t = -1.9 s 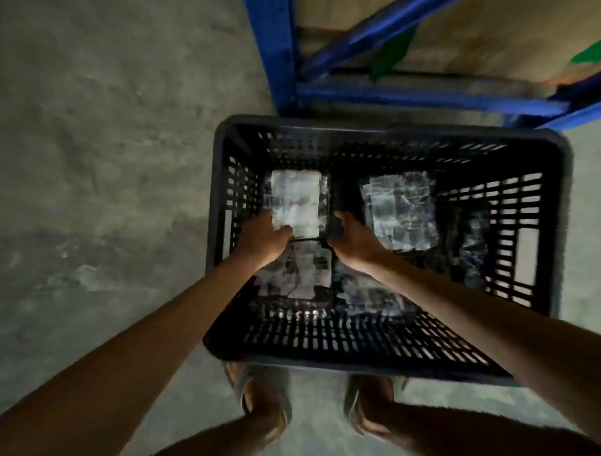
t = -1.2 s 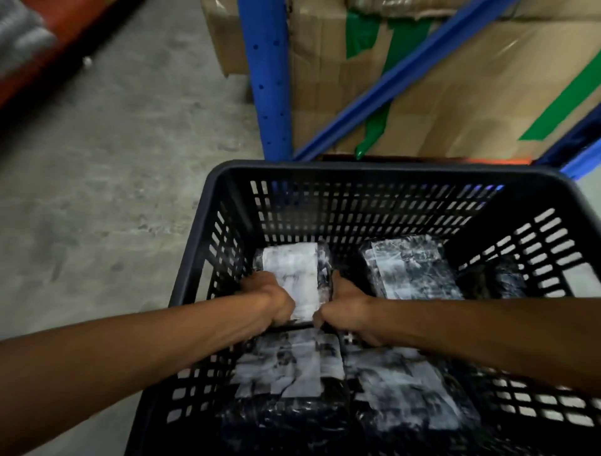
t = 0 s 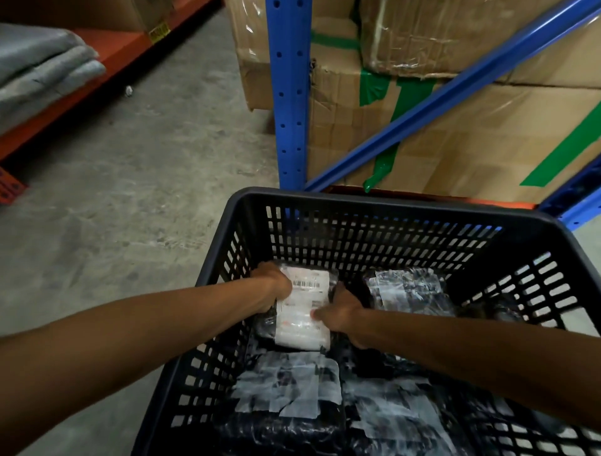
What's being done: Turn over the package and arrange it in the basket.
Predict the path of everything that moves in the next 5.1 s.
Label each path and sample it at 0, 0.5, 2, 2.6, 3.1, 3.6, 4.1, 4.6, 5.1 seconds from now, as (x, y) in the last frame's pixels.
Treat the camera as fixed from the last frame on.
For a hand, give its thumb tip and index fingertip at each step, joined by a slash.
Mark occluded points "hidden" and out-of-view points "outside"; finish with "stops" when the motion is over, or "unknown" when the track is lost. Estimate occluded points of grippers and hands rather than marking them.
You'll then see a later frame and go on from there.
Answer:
black wrapped package with white label: (285, 396) (285, 396) (299, 293) (294, 300) (298, 308) (298, 308) (298, 308) (298, 308) hidden
black wrapped package with shipping label: (409, 296) (409, 296) (409, 296) (409, 296) (408, 311) (419, 287) (294, 278) (293, 289) (292, 289)
black wrapped package with plain white label: hidden hidden hidden hidden hidden (422, 352) (422, 352) (422, 352) (422, 329)
left hand: (280, 293)/(271, 276) (297, 326)/(295, 300) (275, 275)/(268, 273) (337, 319)/(330, 254) (380, 355)/(390, 291) (394, 210)/(415, 236) (278, 261)/(287, 267) (278, 292)/(264, 250) (414, 348)/(398, 338)
right hand: (311, 310)/(329, 294) (327, 336)/(329, 316) (312, 297)/(325, 270) (365, 301)/(356, 270) (430, 333)/(422, 293) (486, 243)/(452, 231) (324, 275)/(323, 249) (324, 289)/(323, 274) (416, 292)/(417, 284)

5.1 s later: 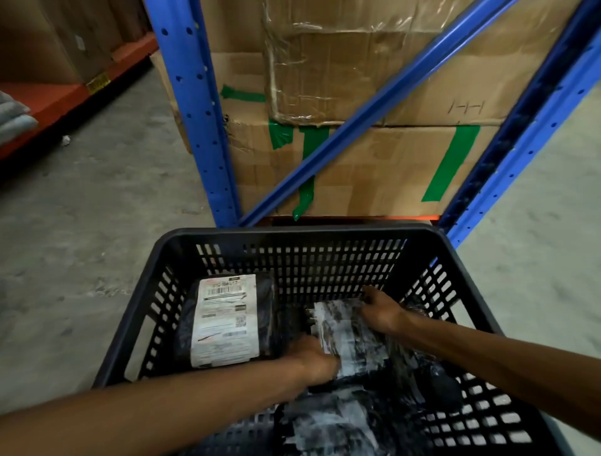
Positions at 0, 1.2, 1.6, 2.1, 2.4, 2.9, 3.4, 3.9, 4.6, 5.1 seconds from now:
black wrapped package with plain white label: (347, 338) (360, 297) (338, 315) (325, 337) (328, 340) (336, 381) stops
black wrapped package with shipping label: (333, 424) (333, 424) (333, 424) (333, 424) (333, 424) (336, 429) (349, 316) (336, 327) (352, 332) (352, 332)
black plastic wrapped package: (427, 371) (427, 371) (427, 371) (427, 371) (427, 371) (427, 371) (427, 371) (427, 371) (407, 347) (409, 341)
left hand: (340, 357)/(329, 350) (340, 239)/(309, 268) (322, 288)/(309, 297) (316, 326)/(285, 312) (321, 339)/(288, 315) (317, 405)/(318, 416) (330, 306)/(307, 303) (315, 336)/(292, 302) (429, 409)/(401, 387) (383, 354)/(379, 367)
right hand: (346, 305)/(348, 297) (375, 265)/(360, 305) (352, 313)/(352, 299) (339, 332)/(347, 326) (349, 334)/(351, 313) (351, 399)/(347, 405) (371, 294)/(378, 301) (361, 315)/(363, 304) (421, 369)/(397, 351) (401, 310)/(386, 301)

